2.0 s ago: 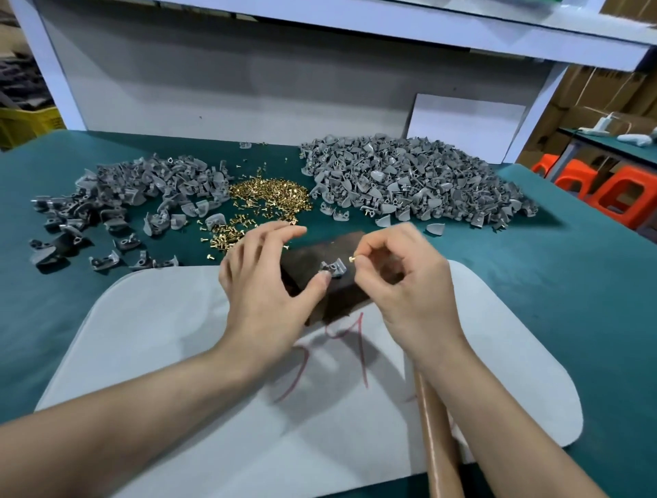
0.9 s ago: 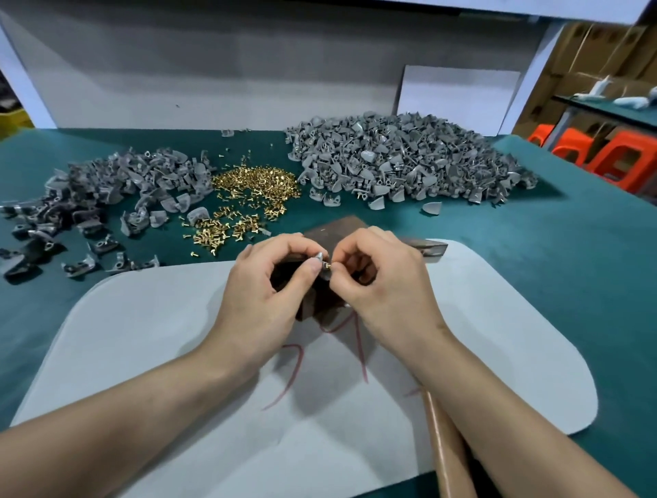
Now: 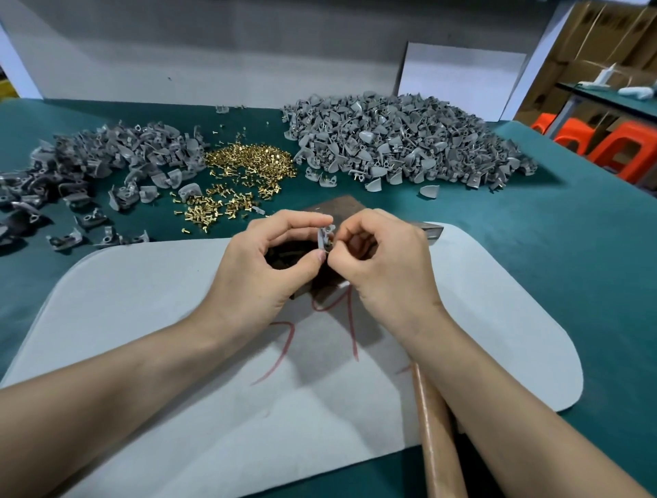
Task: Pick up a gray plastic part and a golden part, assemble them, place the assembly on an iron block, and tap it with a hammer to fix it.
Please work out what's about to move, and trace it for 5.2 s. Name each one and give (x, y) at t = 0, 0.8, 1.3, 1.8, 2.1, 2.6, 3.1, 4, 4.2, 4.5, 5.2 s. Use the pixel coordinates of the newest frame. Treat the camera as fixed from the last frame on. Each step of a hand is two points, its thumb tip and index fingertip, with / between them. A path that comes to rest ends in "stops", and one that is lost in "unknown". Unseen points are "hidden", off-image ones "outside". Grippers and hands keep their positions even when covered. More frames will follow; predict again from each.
wooden-handled hammer: (424, 365) (424, 365) (424, 365) (424, 365) (424, 365) (424, 365) (424, 365) (552, 319) (465, 358) (474, 361) (465, 371)
gray plastic part: (324, 237) (325, 237) (325, 236) (324, 235) (325, 236) (324, 234) (320, 235) (311, 239) stops
golden rivet: (331, 242) (331, 244) (332, 244) (331, 242) (331, 241) (330, 239) (329, 238) (315, 233) stops
left hand: (325, 254)/(336, 220) (326, 252)/(337, 222) (329, 250)/(336, 218) (326, 251)/(334, 219) (326, 252)/(334, 220) (325, 249)/(332, 219) (321, 249)/(330, 221) (304, 233)/(307, 227) (304, 232)/(308, 225) (305, 232)/(308, 230) (304, 235)/(310, 232)
right hand: (327, 246)/(331, 245) (327, 245)/(332, 246) (330, 242)/(329, 243) (332, 241)/(330, 243) (333, 243)/(330, 245) (331, 239)/(329, 243) (378, 205)/(375, 220) (406, 174)/(403, 177) (334, 190)/(349, 223) (347, 183)/(354, 208) (356, 184)/(367, 216)

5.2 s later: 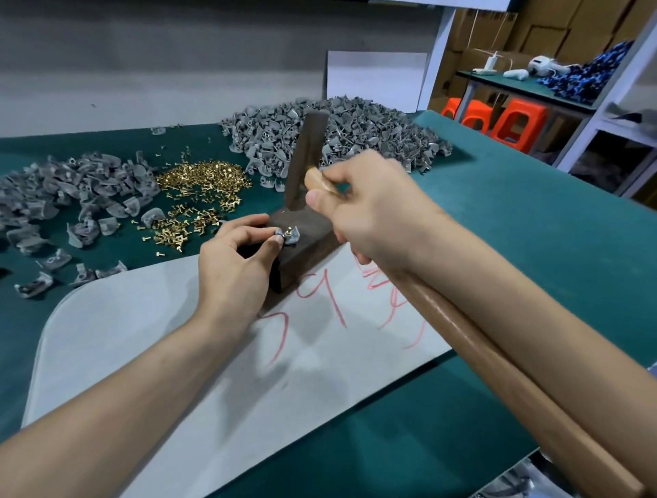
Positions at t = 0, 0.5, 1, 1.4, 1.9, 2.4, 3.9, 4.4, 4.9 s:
wooden-handled hammer: (426, 300) (423, 322) (423, 304) (429, 302) (430, 298) (419, 285) (416, 291) (401, 290) (419, 274)
left hand: (278, 236)/(283, 232) (278, 236)/(286, 231) (279, 237)/(285, 234) (279, 236)/(286, 232) (279, 236)/(286, 231) (281, 232)/(290, 230) (279, 237)/(277, 236) stops
right hand: (320, 185)/(333, 209) (307, 205)/(325, 224) (308, 187)/(329, 208) (299, 194)/(323, 212) (301, 181)/(317, 208) (374, 195)/(359, 201) (317, 199)/(332, 213) (296, 200)/(313, 213) (310, 167)/(318, 186)

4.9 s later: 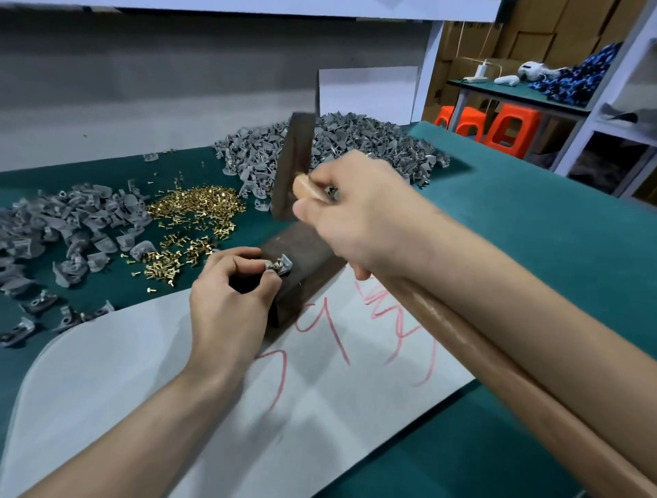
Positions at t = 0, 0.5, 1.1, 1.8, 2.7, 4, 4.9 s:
wooden-handled hammer: (426, 313) (421, 331) (394, 332) (400, 342) (394, 337) (398, 344) (398, 344)
gray plastic part: (280, 266) (282, 265) (324, 165) hidden hidden hidden hidden
gray plastic part: hidden hidden hidden hidden (267, 230) (300, 257) (300, 257)
left hand: (271, 271)/(273, 270) (273, 270)/(275, 269) (323, 167)/(324, 173) (90, 239)/(85, 244) (255, 215)/(271, 220) (265, 211)/(266, 185) (272, 256)/(270, 215)
right hand: (302, 196)/(311, 217) (314, 217)/(326, 239) (359, 230)/(348, 256) (368, 242)/(378, 255) (359, 243)/(376, 247) (331, 218)/(331, 210) (318, 234)/(309, 228)

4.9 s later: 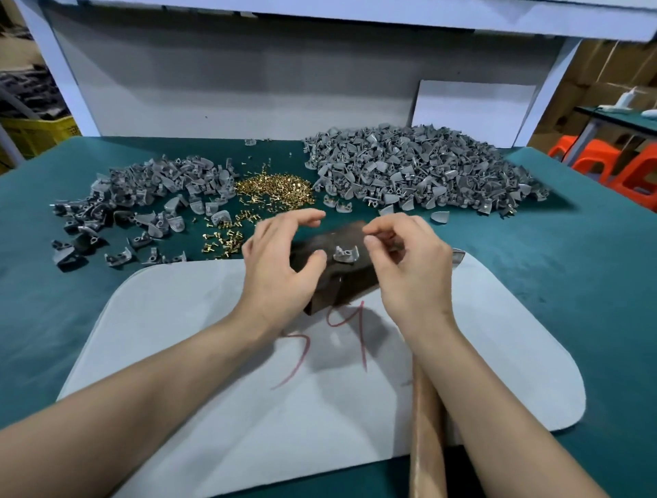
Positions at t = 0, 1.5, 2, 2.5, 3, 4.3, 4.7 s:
left hand: (320, 247)/(328, 208) (328, 242)/(335, 239) (346, 252)/(350, 228) (343, 263)/(339, 243) (346, 262)/(337, 243) (346, 265)/(337, 249) (347, 267)/(340, 248)
right hand: (370, 237)/(361, 229) (345, 252)/(340, 251) (349, 248)/(345, 245) (348, 249)/(345, 247) stops

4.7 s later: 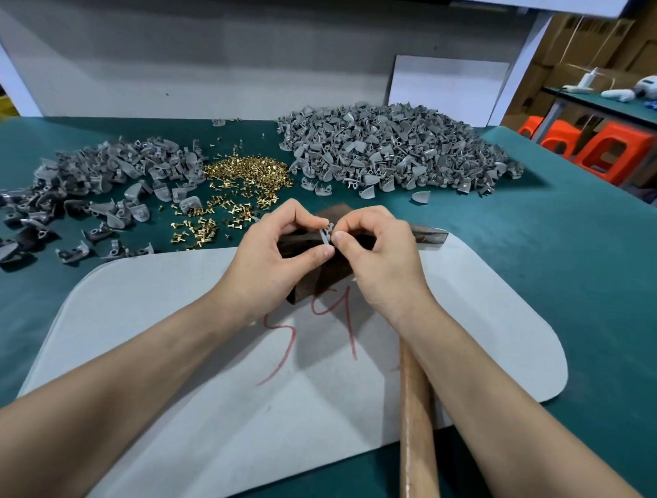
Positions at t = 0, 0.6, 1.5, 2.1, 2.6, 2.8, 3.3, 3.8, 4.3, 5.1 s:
wooden-handled hammer: (414, 352) (414, 352) (414, 352) (414, 345) (451, 309) (458, 307) (444, 327) (438, 324) (448, 322) (426, 332)
left hand: (331, 252)/(323, 232) (331, 250)/(318, 232) (334, 250)/(320, 233) (316, 240)/(315, 233) (315, 241)/(315, 239) (314, 240)/(315, 238) (314, 238)/(313, 238) (314, 239)/(314, 240) (314, 240)/(313, 238) (311, 231)/(311, 232)
right hand: (332, 234)/(329, 235) (343, 224)/(330, 231) (330, 235)/(332, 236) (390, 255)/(425, 256) (397, 224)/(395, 214) (370, 216)/(373, 229) (341, 205)/(365, 222) (336, 195)/(364, 214) (346, 188)/(377, 206) (364, 214)/(374, 233)

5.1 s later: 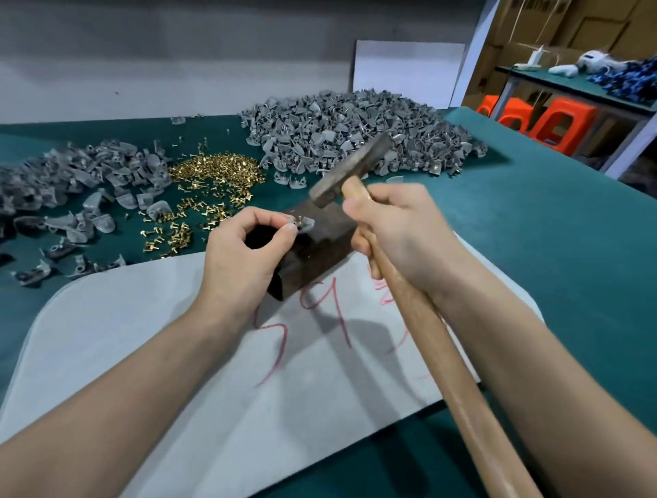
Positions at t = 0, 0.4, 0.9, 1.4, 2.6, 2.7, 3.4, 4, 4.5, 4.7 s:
wooden-handled hammer: (419, 313) (417, 324) (408, 331) (418, 319) (439, 318) (435, 321) (439, 326) (446, 311) (452, 315) (461, 317)
gray plastic part: (303, 223) (303, 229) (297, 230) (297, 231) (291, 225) (291, 228) (291, 230) (292, 231) (288, 229) (292, 225)
left hand: (291, 226)/(292, 227) (291, 222)/(292, 226) (289, 219)/(290, 224) (285, 219)/(289, 221) (277, 212)/(275, 214) (281, 213)/(280, 214) (283, 214)/(285, 222) (280, 216)/(283, 222) (276, 217)/(283, 220) (276, 216)/(285, 216)
right hand: (344, 203)/(356, 222) (348, 225)/(353, 238) (337, 232)/(338, 244) (364, 211)/(372, 229) (364, 208)/(363, 225) (341, 202)/(345, 225) (324, 208)/(350, 222) (329, 181)/(351, 201) (340, 186)/(362, 211) (352, 200)/(373, 219)

